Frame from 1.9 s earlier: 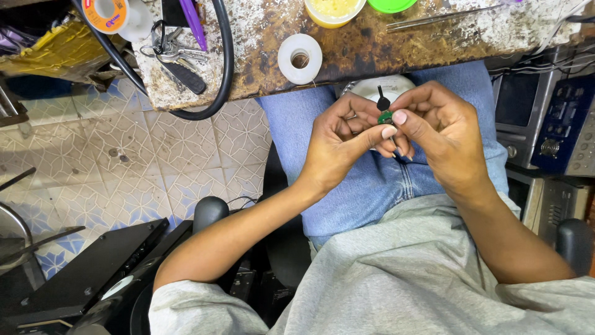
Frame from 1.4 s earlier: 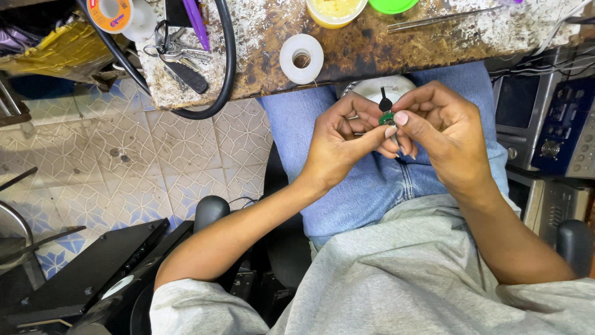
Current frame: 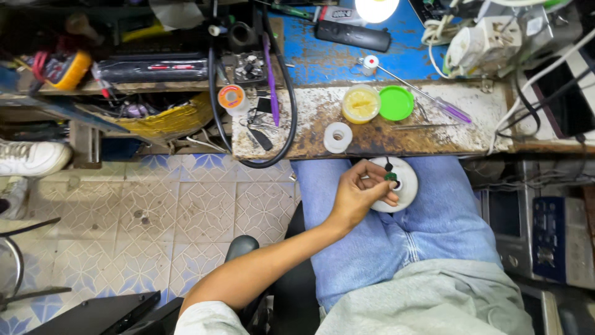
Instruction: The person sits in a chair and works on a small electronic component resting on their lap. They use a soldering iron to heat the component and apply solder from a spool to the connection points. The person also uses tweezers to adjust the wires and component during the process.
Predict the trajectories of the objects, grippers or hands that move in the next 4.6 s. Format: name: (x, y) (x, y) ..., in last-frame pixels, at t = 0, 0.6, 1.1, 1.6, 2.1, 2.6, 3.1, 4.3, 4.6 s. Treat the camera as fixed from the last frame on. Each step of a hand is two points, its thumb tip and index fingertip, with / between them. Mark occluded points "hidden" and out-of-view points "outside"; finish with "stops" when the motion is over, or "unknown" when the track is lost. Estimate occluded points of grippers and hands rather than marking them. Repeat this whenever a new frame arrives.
soldering iron with black handle: hidden hidden (475, 124) (416, 138) (410, 138) (408, 138) (480, 138) (457, 183) (457, 182)

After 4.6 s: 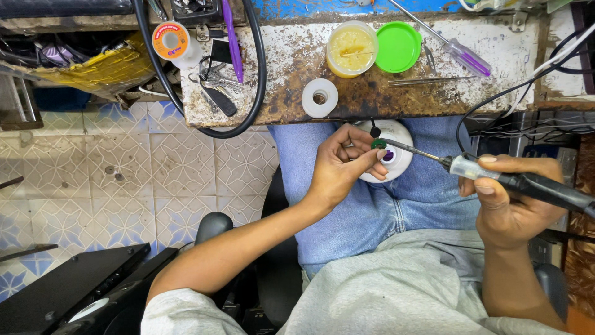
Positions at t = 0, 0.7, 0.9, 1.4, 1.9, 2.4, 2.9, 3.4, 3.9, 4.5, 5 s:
soldering iron with black handle: (470, 169) (473, 170) (470, 171) (470, 170) (469, 172) (468, 172) (468, 175) (462, 177) stops
right hand: (483, 180)/(494, 163) (487, 181)/(499, 165) (484, 182)/(496, 164) (485, 182)/(495, 164) (484, 183)/(496, 166) (482, 186)/(494, 168) (481, 188)/(493, 169) (474, 191)/(485, 173) (474, 188)/(486, 173) (474, 192)/(487, 176) (473, 193)/(482, 176)

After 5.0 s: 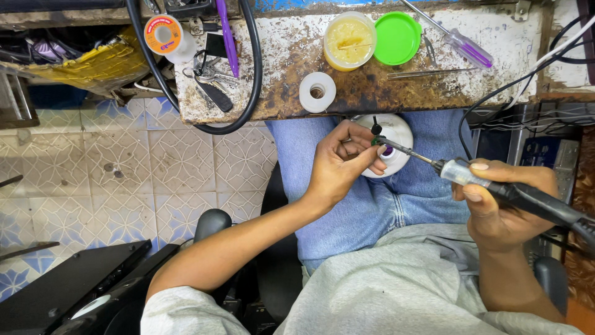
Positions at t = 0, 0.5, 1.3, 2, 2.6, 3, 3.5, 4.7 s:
small green circuit board wired to a round white base: (378, 140) (378, 141) (379, 141) (381, 141) (369, 129) (360, 118) (382, 107) (382, 107)
soldering iron with black handle: (459, 173) (463, 175) (473, 177) (486, 174) (485, 169) (481, 164) (476, 155) outside
white solder spool: (317, 92) (317, 92) (317, 92) (317, 92) (317, 92) (317, 92) (317, 92) (327, 100)
left hand: (383, 149)/(373, 142) (384, 149)/(375, 142) (384, 150)/(374, 142) (384, 150)/(375, 139) (371, 138)/(351, 139) (363, 126)/(345, 131) (359, 134)/(342, 139) (326, 118)/(331, 72)
right hand: (473, 188)/(482, 171) (476, 191)/(485, 173) (487, 188)/(496, 172) (506, 188)/(520, 171) (506, 184)/(520, 168) (500, 178)/(514, 163) (497, 168)/(512, 157) outside

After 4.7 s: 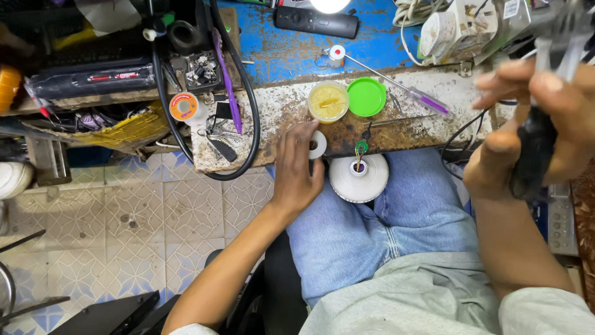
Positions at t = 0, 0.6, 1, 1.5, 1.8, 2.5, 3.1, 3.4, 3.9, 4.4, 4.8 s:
small green circuit board wired to a round white base: (362, 147) (362, 147) (358, 148) (354, 149) (354, 149) (362, 141) (362, 141) (362, 141) (362, 141) (357, 141) (350, 151)
soldering iron with black handle: (553, 79) (415, 162) (402, 151) (397, 152) (399, 150) (409, 165) (417, 172) (422, 173) (398, 153) (403, 130) (389, 137)
white solder spool: (315, 144) (314, 155) (312, 155) (328, 154) (331, 150) (347, 175) (354, 184) (348, 177) (338, 172) (328, 161) (322, 157)
left hand: (316, 158)/(315, 123) (336, 153)/(308, 141) (326, 154)/(311, 130) (335, 157)/(322, 121) (338, 154)/(324, 120) (355, 182)/(342, 147) (365, 191)/(354, 152) (359, 183)/(361, 169) (348, 169)/(350, 162) (337, 157)/(340, 145) (332, 154)/(337, 147)
right hand: (506, 138)/(545, 84) (365, 183)/(375, 172) (359, 168)/(365, 159) (359, 169)/(362, 159) (361, 168)/(365, 159) (372, 180)/(371, 175) (377, 188)/(374, 184) (377, 187)/(377, 184) (368, 170)/(362, 166) (372, 148)/(367, 139) (363, 155)/(357, 148)

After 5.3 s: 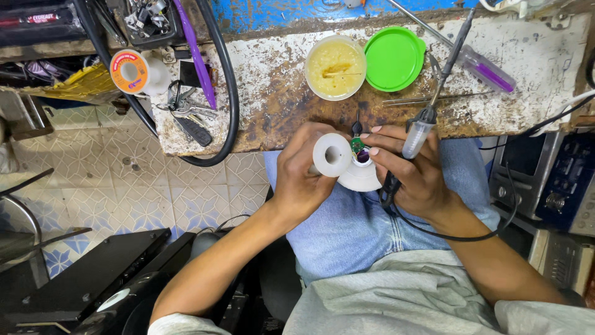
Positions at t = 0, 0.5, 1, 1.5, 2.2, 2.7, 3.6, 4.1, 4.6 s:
soldering iron with black handle: (417, 137) (415, 136) (417, 137) (494, 171) (455, 179) (453, 176) (446, 176) stops
right hand: (374, 154)/(366, 150) (373, 155)/(366, 150) (369, 161)/(368, 151) (462, 243)/(492, 193) (474, 189)/(482, 179) (468, 191)/(479, 177) (460, 191)/(471, 177) stops

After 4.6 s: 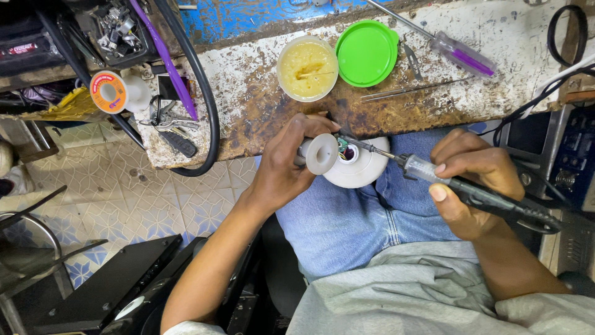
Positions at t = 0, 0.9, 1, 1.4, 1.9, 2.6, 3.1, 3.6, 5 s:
soldering iron with black handle: (423, 169) (422, 170) (422, 170) (422, 169) (423, 170) (489, 146) (437, 131) (437, 138) (430, 151)
right hand: (437, 185)/(446, 170) (435, 185)/(445, 170) (435, 186)/(445, 171) (436, 184)/(446, 170) (435, 184)/(446, 169) (505, 169)/(509, 139) (455, 133)/(459, 121) (456, 140)/(465, 124) (440, 156)/(458, 142)

